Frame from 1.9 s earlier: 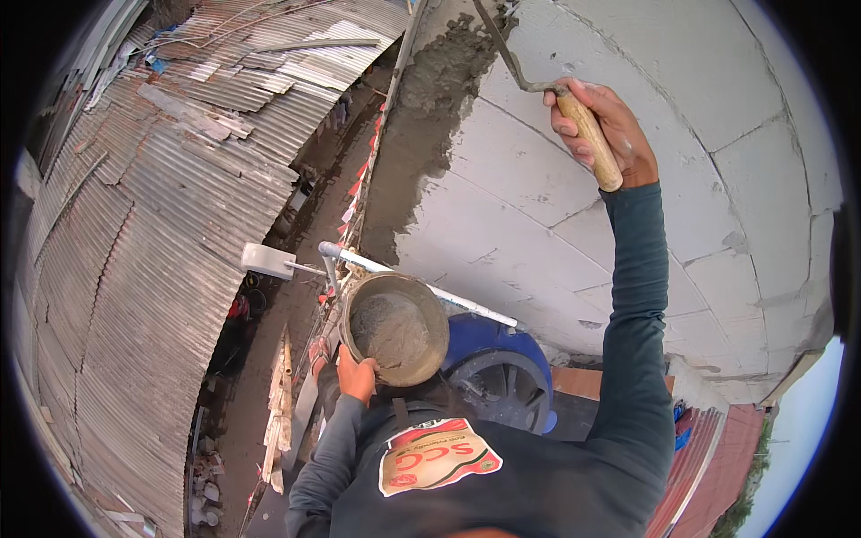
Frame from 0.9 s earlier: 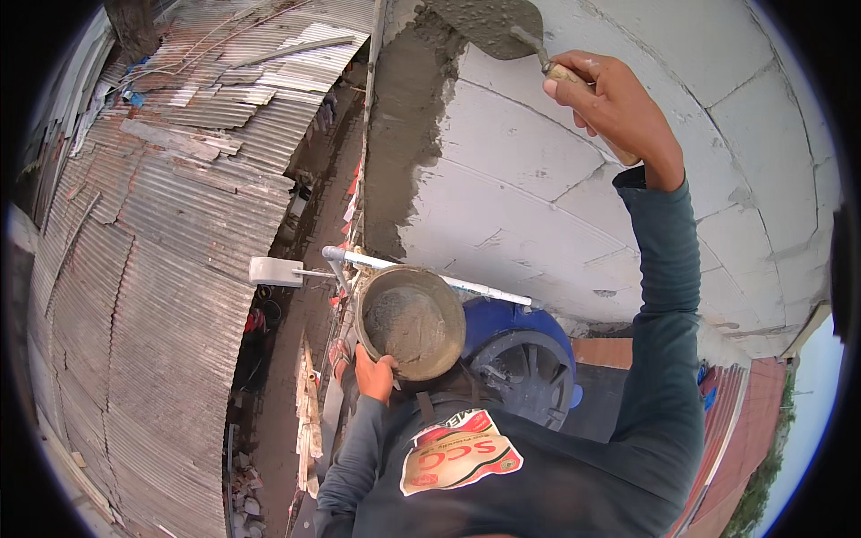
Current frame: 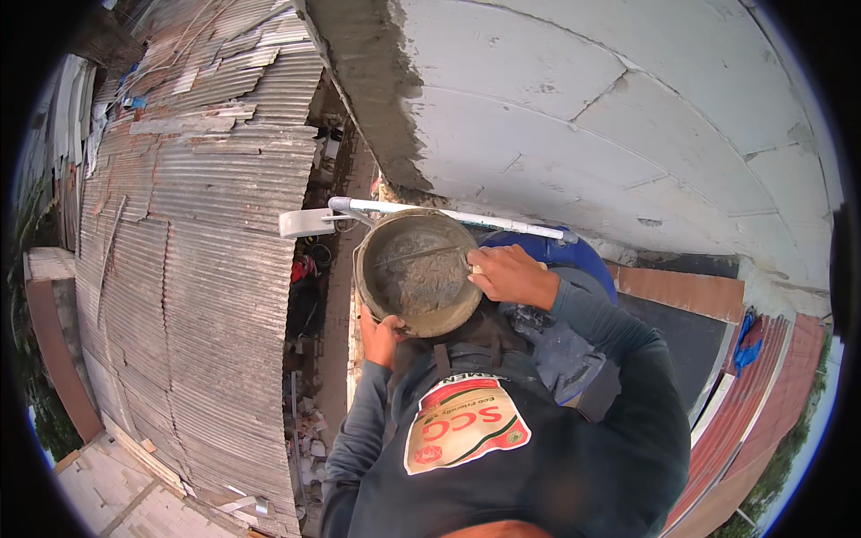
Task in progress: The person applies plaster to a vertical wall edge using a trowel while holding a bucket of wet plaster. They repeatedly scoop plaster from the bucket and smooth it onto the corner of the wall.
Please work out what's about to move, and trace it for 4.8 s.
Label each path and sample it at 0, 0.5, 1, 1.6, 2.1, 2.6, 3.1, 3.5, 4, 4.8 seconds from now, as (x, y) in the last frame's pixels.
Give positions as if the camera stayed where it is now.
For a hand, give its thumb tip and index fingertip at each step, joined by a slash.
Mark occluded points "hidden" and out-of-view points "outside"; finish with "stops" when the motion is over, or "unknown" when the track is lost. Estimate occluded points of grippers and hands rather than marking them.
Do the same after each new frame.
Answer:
wooden-handled trowel: (437, 252) (426, 248) (433, 282) (402, 248) hidden (434, 224) (444, 266) (439, 275) (419, 252) outside
round plaster bucket: (420, 273) (422, 271) (426, 273) (418, 276) (431, 262) (432, 264) (432, 268) (429, 269) (421, 271) (433, 258)
left hand: (396, 319)/(386, 297) (402, 318)/(386, 292) (404, 315)/(388, 297) (400, 316)/(387, 298) (409, 304)/(396, 287) (409, 304)/(390, 277) (406, 309)/(391, 290) (404, 317)/(389, 290) (399, 308)/(386, 291) (410, 298)/(392, 277)
right hand: (475, 274)/(479, 260) (469, 260)/(471, 247) (466, 282)/(480, 293) (468, 231)/(488, 254) unknown

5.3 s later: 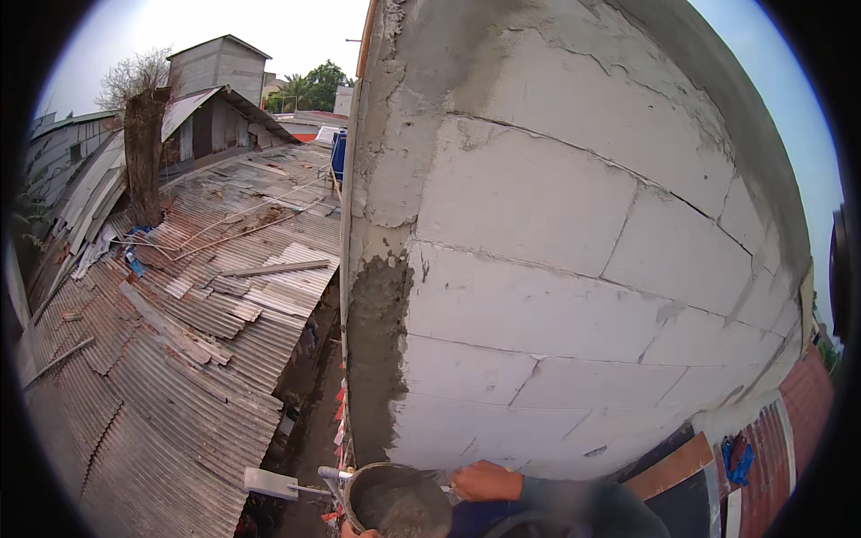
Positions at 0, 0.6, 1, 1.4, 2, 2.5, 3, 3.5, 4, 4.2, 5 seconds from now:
wooden-handled trowel: (428, 477) (400, 508) (387, 508) (370, 470) (413, 338) (410, 387) (414, 297) (462, 290) (410, 452) (412, 422) (428, 342)
round plaster bucket: (398, 506) (398, 503) (373, 500) (359, 503) (375, 504) (378, 486) (363, 512) (375, 497) (390, 489) (386, 497) (401, 517)
left hand: (380, 525)/(359, 514) (377, 534)/(364, 524) (356, 531)/(344, 524) (347, 533)/(333, 528) (360, 535)/(348, 528) (361, 517)/(348, 505) outside/(337, 533) (360, 527)/(345, 519) (369, 520)/(356, 507) (371, 527)/(357, 517) outside
right hand: (454, 489)/(455, 482) (427, 515)/(434, 506) (421, 506)/(434, 516) (418, 460)/(433, 476) (467, 340)/(469, 361) (447, 421)/(445, 406) (455, 329)/(463, 326) (503, 345)/(508, 330) (447, 469)/(453, 462) (452, 436)/(455, 435) (470, 355)/(473, 372)

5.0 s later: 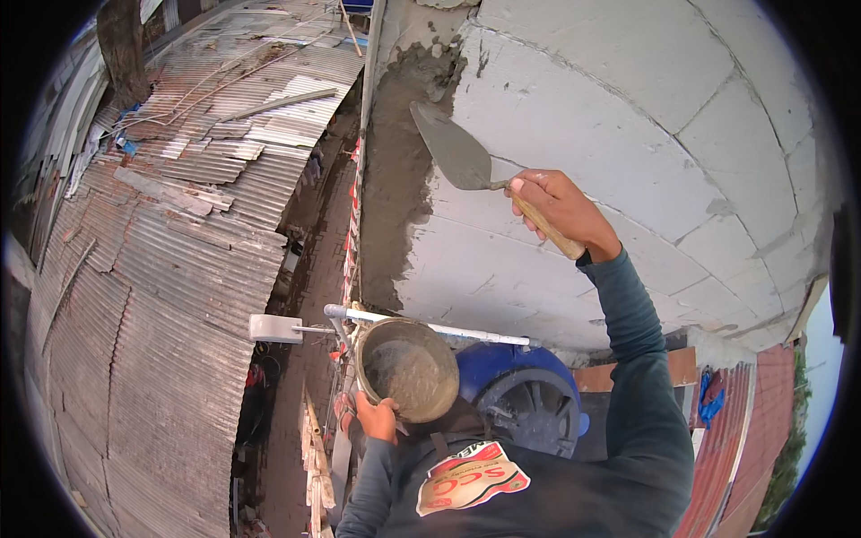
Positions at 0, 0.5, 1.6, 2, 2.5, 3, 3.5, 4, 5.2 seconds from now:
wooden-handled trowel: (464, 161) (473, 137) (456, 148) (419, 183) (452, 110) (432, 330) (416, 383) (417, 353) (410, 208)
right hand: (514, 182)/(513, 204) (525, 167)/(518, 193) (506, 172)/(493, 192) (455, 217)/(460, 205) (490, 152)/(498, 150) (484, 346)/(481, 332) (448, 380)/(454, 385) (464, 342)/(470, 356) (435, 239)/(443, 234)

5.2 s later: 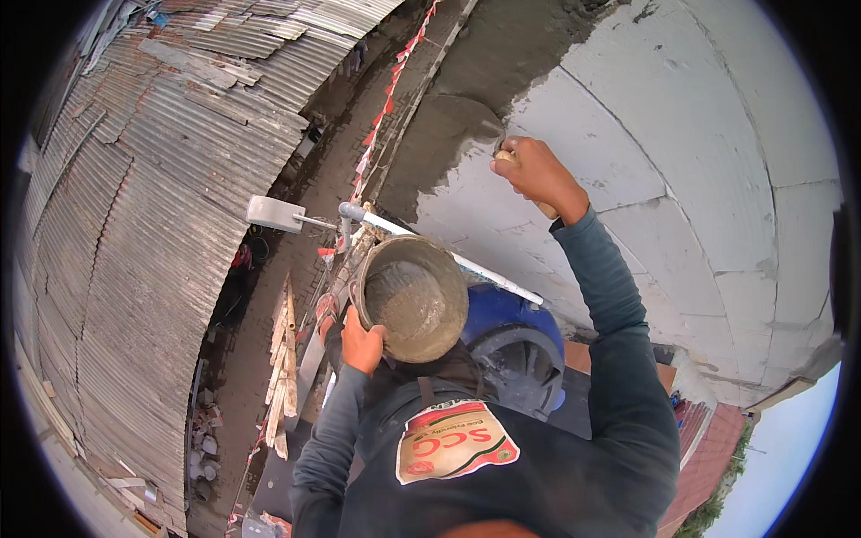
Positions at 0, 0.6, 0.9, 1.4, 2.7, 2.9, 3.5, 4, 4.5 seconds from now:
wooden-handled trowel: (475, 121) (541, 79) (498, 132) (479, 133) (479, 152) (501, 129) (606, 60) (416, 187) (554, 45)
right hand: (494, 164)/(502, 162) (561, 144)/(564, 140) (514, 195)/(519, 184) (497, 182)/(503, 173) (518, 170)/(518, 185) (548, 154)/(546, 172) (654, 119)/(644, 137) (531, 193)/(498, 206) (613, 109)/(589, 114)

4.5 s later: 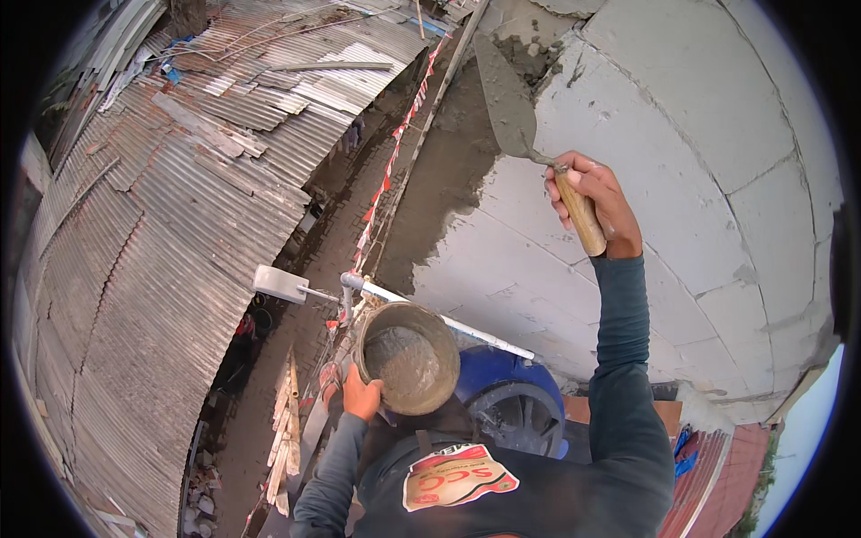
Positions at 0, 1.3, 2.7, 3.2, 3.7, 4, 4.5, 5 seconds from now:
wooden-handled trowel: (513, 121) (439, 327) (457, 209) (434, 227) (473, 188) (472, 211) (454, 203) (516, 141)
left hand: (379, 384)/(363, 368) (376, 383)/(365, 368) (370, 398)/(359, 374) (370, 399)/(357, 381) (369, 397)/(358, 379) (365, 397)/(357, 375) (367, 394)/(358, 365) (367, 388)/(360, 370)
right hand: (565, 169)/(548, 176) (485, 343)/(486, 333) (499, 239)/(494, 249) (451, 259)/(457, 253) (491, 233)/(497, 229) (488, 262)/(494, 252) (468, 242)/(474, 237) (525, 209)/(527, 203)

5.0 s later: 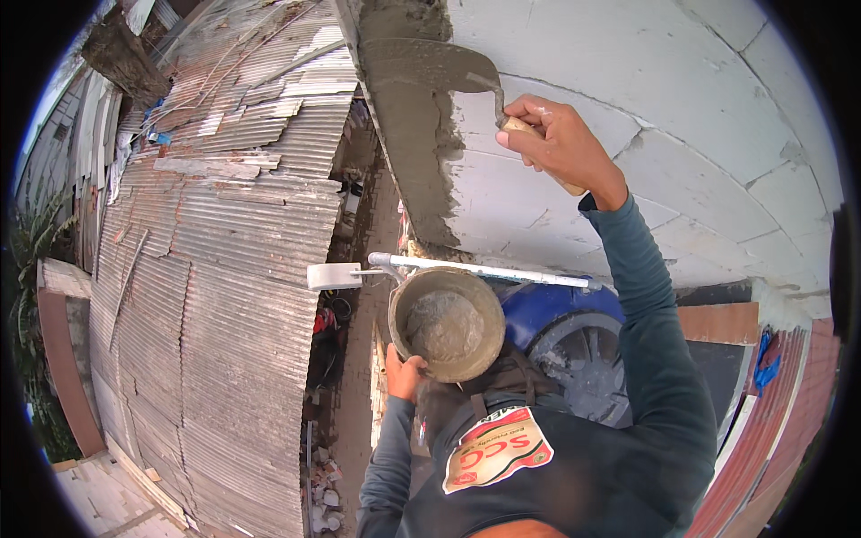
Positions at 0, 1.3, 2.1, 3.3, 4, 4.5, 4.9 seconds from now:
wooden-handled trowel: (460, 70) (459, 94) (467, 42) (480, 24) (416, 106) (414, 108) (422, 57)
right hand: (500, 140)/(505, 131) (527, 139)/(531, 141) (544, 70)/(538, 90) (477, 105)/(479, 93) (443, 170)/(449, 159) (445, 156)/(449, 156) (459, 122)/(458, 126)

